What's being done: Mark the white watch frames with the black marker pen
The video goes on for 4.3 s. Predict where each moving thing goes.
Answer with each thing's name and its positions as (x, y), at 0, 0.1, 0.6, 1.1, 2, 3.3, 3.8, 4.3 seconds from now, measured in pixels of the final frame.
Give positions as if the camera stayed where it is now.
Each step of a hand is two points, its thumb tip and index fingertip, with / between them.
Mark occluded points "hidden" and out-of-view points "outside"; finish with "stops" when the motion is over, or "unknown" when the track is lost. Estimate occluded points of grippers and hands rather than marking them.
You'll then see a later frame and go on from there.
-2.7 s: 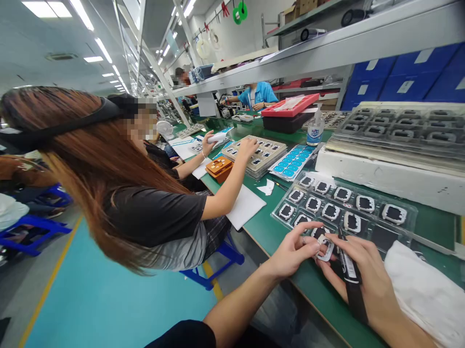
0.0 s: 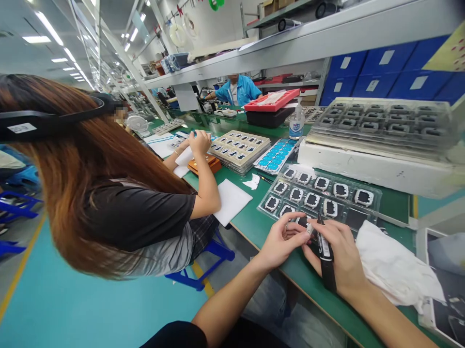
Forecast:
black marker pen: (325, 255) (326, 255) (328, 257) (330, 252) (329, 255) (342, 272) stops
white watch frame: (310, 228) (311, 228) (306, 232) (305, 229) (309, 235) (301, 233) stops
left hand: (312, 236)/(306, 216) (313, 237)/(306, 218) (307, 235)/(305, 216) (297, 225)/(303, 216) (300, 234)/(308, 217) (310, 235)/(307, 233) (308, 237)/(307, 237) (307, 237)/(308, 238)
right hand: (308, 240)/(313, 221) (308, 240)/(313, 221) (307, 241)/(314, 221) (307, 241)/(318, 221) (304, 243)/(315, 224) (309, 244)/(316, 246) (306, 242)/(309, 244) (306, 242)/(308, 246)

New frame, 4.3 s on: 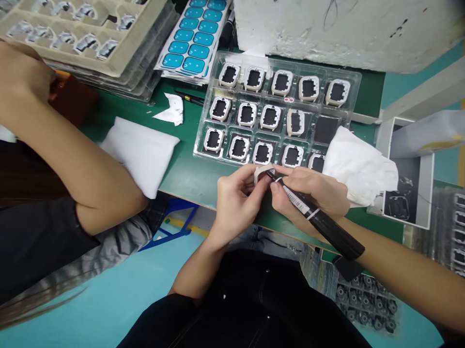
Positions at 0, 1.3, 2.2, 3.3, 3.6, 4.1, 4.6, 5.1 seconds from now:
black marker pen: (317, 216) (315, 225) (320, 221) (322, 213) (324, 214) (323, 216) (323, 222) (323, 223)
left hand: (273, 176)/(274, 175) (270, 181)/(271, 184) (272, 179)/(271, 188) (276, 179)/(271, 185) (275, 179)/(272, 185) (271, 183)/(272, 188) (278, 184)/(270, 190) (276, 179)/(268, 180)
right hand: (271, 185)/(276, 192) (273, 186)/(279, 200) (274, 189)/(280, 196) (278, 182)/(283, 194) (278, 183)/(285, 196) (275, 184)/(283, 198) (280, 187)/(285, 202) (272, 196)/(281, 191)

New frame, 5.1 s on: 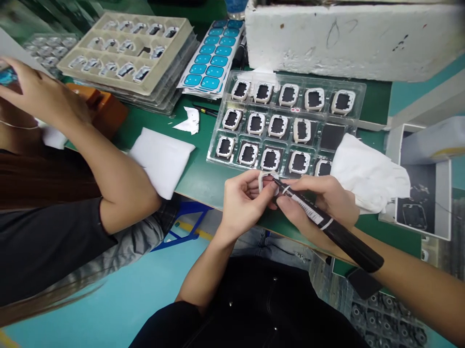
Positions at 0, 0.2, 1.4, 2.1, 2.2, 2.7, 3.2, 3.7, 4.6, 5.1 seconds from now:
black marker pen: (327, 224) (326, 225) (329, 230) (325, 221) (324, 220) (325, 220) (326, 223) (331, 232) (331, 243) (328, 222)
left hand: (282, 183)/(275, 184) (282, 184)/(274, 186) (286, 182)/(283, 179) (281, 183)/(282, 186) (280, 183)/(283, 183) (279, 183)/(281, 186) (279, 185)/(278, 193) (287, 189)/(281, 191) (285, 193)/(278, 187) (289, 189)/(278, 186)
right hand: (278, 198)/(286, 193) (277, 200)/(283, 194) (282, 197)/(284, 196) (280, 194)/(285, 197) (279, 194)/(284, 197) (280, 195)/(284, 196) (280, 193)/(283, 200) (283, 198)/(283, 202) (279, 207)/(281, 213) (281, 200)/(283, 195)

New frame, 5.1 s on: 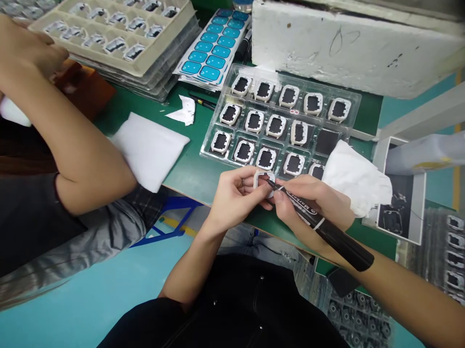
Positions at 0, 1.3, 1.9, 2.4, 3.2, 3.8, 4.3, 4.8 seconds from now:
black marker pen: (320, 224) (342, 236) (419, 167) (409, 174) (406, 180) (393, 176) (376, 177) (339, 162)
white watch frame: (264, 182) (266, 179) (300, 172) (342, 142) (336, 148) (336, 148) (336, 148) hidden
white watch frame: (241, 85) (241, 85) (241, 85) (241, 85) (241, 85) (241, 85) (244, 86) (282, 98)
left hand: (284, 190)/(273, 186) (279, 184)/(275, 175) (302, 172)/(281, 149) (337, 139)/(334, 138) (291, 120)/(292, 121) (280, 89)/(286, 86) (247, 92)/(240, 86) unknown
right hand: (276, 200)/(280, 196) (289, 192)/(304, 191) (437, 123)/(428, 120) (430, 129)/(416, 128) (407, 132)/(413, 130) (372, 134)/(403, 128) (356, 140)/(385, 129) (343, 137)/(361, 121)

